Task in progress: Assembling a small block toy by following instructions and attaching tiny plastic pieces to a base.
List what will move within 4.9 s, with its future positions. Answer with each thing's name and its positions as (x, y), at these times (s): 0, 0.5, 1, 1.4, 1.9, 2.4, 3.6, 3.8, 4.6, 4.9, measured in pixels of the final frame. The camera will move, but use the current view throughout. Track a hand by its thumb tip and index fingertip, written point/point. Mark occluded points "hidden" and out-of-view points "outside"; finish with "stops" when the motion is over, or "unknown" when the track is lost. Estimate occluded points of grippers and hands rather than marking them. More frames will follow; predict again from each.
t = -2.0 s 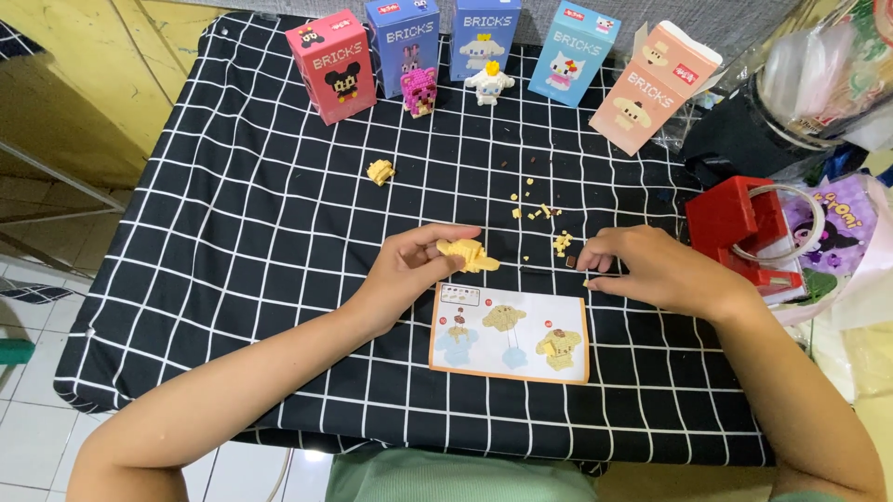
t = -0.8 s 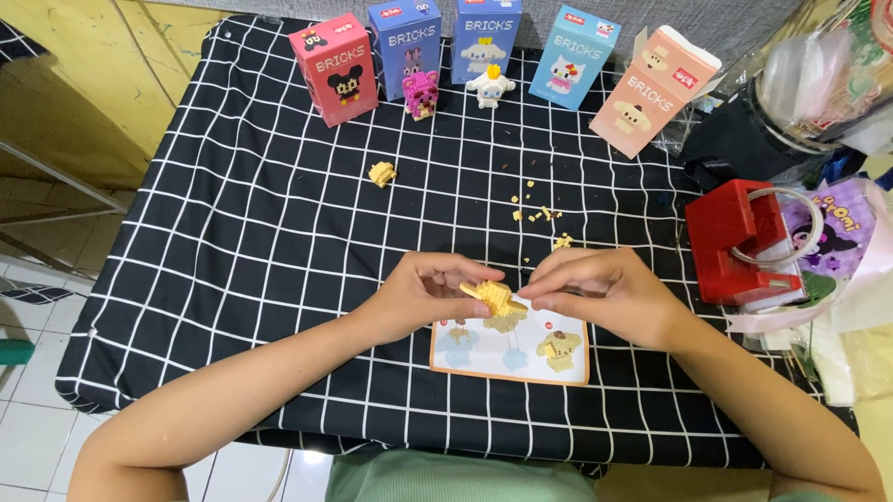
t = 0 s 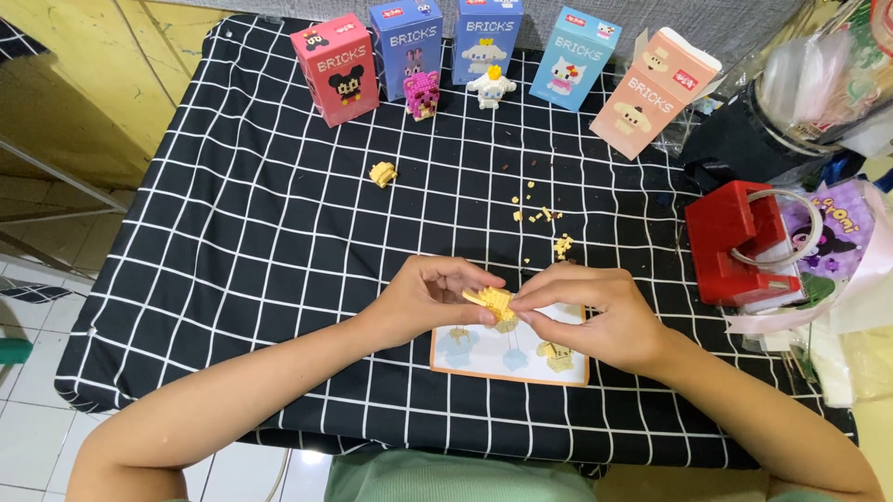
yellow brick figure head with ears: (493, 301) (492, 300) (492, 304) (485, 304) (480, 308) (479, 314) (464, 269) (433, 228) (432, 229) (451, 245)
left hand: (495, 327)/(504, 286) (498, 327)/(504, 284) (500, 330)/(503, 287) (500, 326)/(501, 292) (492, 324)/(497, 286) (491, 334)/(497, 290) (452, 263)/(472, 250) (421, 223)/(441, 209) (421, 217)/(443, 210) (443, 234)/(461, 222)
right hand: (527, 313)/(511, 310) (524, 309)/(513, 295) (518, 315)/(505, 281) (509, 321)/(495, 277) (503, 326)/(491, 276) (501, 329)/(491, 280) (561, 267)/(554, 237) (589, 213)/(586, 190) (547, 227)/(534, 221) (525, 228)/(517, 223)

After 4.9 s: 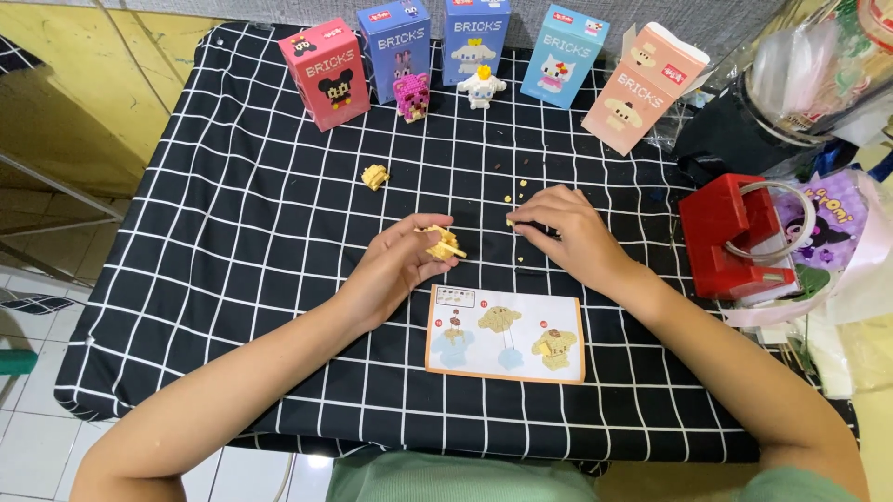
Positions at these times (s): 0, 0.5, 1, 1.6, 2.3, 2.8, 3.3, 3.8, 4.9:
yellow brick figure head with ears: (442, 245) (463, 265) (471, 281) (475, 288) (478, 291) (469, 293) (470, 302) stops
tiny yellow square brick: (509, 220) (513, 234) (498, 281) (487, 293) hidden hidden hidden hidden hidden
left hand: (434, 235)/(453, 222) (457, 263)/(476, 237) (468, 284)/(487, 258) (473, 295)/(491, 270) (480, 302)/(491, 274) (479, 318)/(490, 276) (482, 327)/(498, 288) (483, 329)/(485, 287) (488, 330)/(488, 293)
right hand: (517, 227)/(509, 223) (516, 238)/(509, 232) (508, 290)/(497, 278) (506, 294)/(492, 296) (506, 298)/(495, 286) (502, 298)/(501, 286) (499, 301)/(492, 297) (499, 313)/(489, 294) (501, 313)/(495, 300)

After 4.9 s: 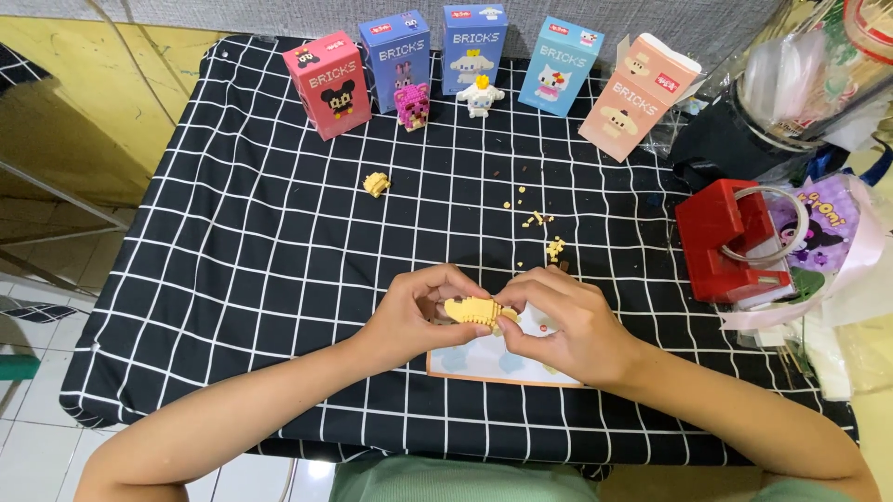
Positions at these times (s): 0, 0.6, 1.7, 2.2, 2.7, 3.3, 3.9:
yellow brick figure head with ears: (476, 311) (478, 305) (485, 323) (486, 324) (485, 323) (451, 253) (440, 246)
left hand: (488, 335)/(488, 298) (488, 328)/(490, 293) (489, 348)/(493, 312) (493, 348)/(500, 310) (491, 342)/(496, 301) (459, 267)/(462, 240) (440, 245)/(452, 230)
right hand: (500, 318)/(494, 305) (501, 313)/(496, 303) (505, 328)/(505, 323) (509, 332)/(505, 325) (553, 301)/(533, 303) (581, 244)/(569, 241) (574, 276)/(568, 273)

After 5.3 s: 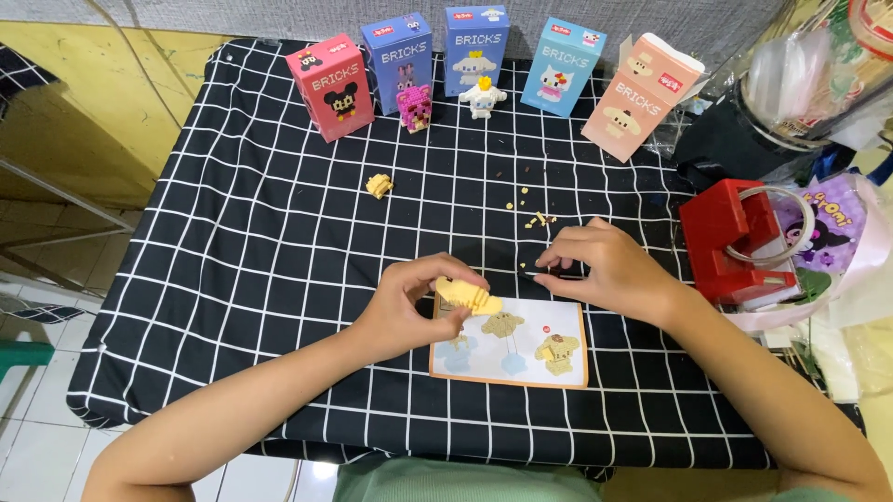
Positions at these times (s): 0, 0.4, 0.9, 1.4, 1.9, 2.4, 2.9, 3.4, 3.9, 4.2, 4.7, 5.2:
yellow brick figure head with ears: (469, 297) (479, 316) (484, 319) (493, 319) (486, 327) (496, 327) (502, 328) (499, 324) (498, 323) (499, 326) (480, 294) (486, 294)
left hand: (471, 314)/(485, 282) (479, 329)/(497, 303) (495, 339)/(500, 301) (497, 345)/(501, 309) (482, 349)/(484, 315) (490, 344)/(495, 319) (493, 343)/(501, 332) (484, 337)/(494, 332) (487, 340)/(493, 335) (490, 339)/(494, 337) (497, 314)/(497, 292) (496, 310)/(500, 282)
right hand: (539, 278)/(540, 270) (511, 335)/(508, 310) (508, 324)/(503, 312) (510, 317)/(506, 306) (558, 358)/(540, 352) (529, 352)/(523, 337) (515, 341)/(511, 320) (518, 333)/(515, 319) (520, 332)/(513, 320) (521, 332)/(512, 321) (507, 299)/(501, 296) (505, 305)/(502, 287)

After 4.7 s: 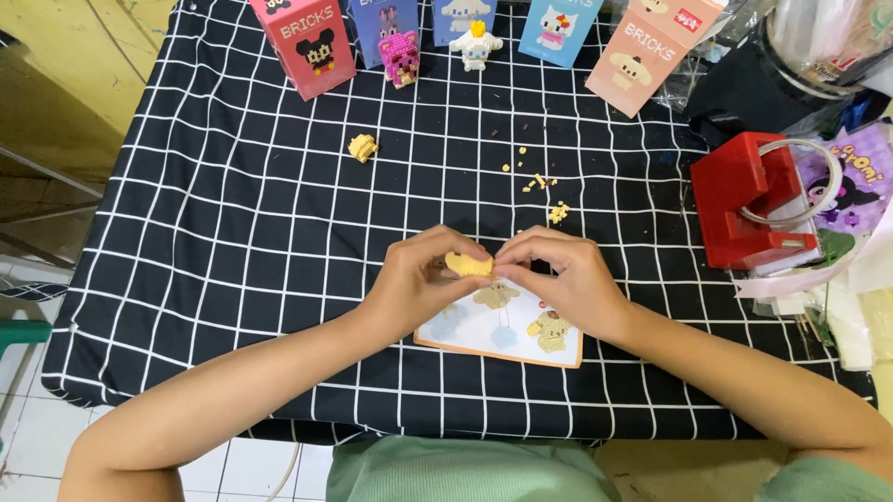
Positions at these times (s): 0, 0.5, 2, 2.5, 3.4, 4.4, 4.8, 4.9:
left hand: (489, 286)/(488, 261) (488, 281)/(491, 250) (485, 278)/(484, 246) (487, 280)/(488, 248) (481, 271)/(481, 237) (485, 285)/(488, 253) stops
right hand: (500, 269)/(493, 265) (498, 275)/(493, 256) (502, 266)/(499, 260) (499, 272)/(499, 265) (515, 246)/(514, 245) (508, 275)/(504, 260) stops

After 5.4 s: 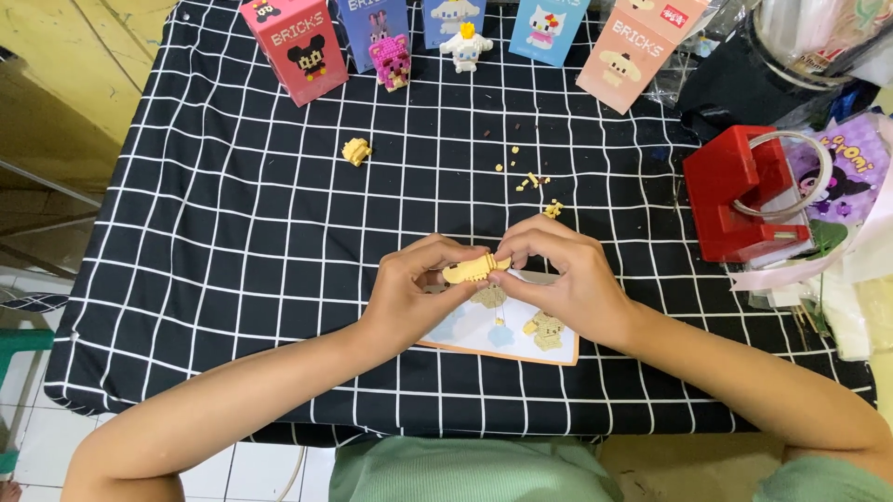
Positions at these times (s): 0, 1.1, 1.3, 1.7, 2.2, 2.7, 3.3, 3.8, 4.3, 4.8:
small flat grey prying tool: hidden (508, 238) (510, 266) (504, 275) (499, 274) (494, 284) (494, 272) (494, 272) (494, 286) (492, 277)
left hand: (482, 285)/(484, 254) (471, 272)/(480, 232) (480, 282)/(490, 240) (478, 286)/(487, 246) (474, 283)/(483, 243) (476, 286)/(484, 241) (472, 277)/(480, 233) (470, 275)/(479, 228) (476, 286)/(485, 237) (468, 275)/(477, 231)
right hand: (495, 271)/(495, 260) (526, 244)/(521, 242) (530, 270)/(517, 267) (518, 297)/(509, 297) (515, 294)/(507, 295) (515, 294)/(505, 296) (514, 293)/(500, 288) (517, 285)/(502, 285) (512, 298)/(498, 296) (513, 299)/(495, 290)

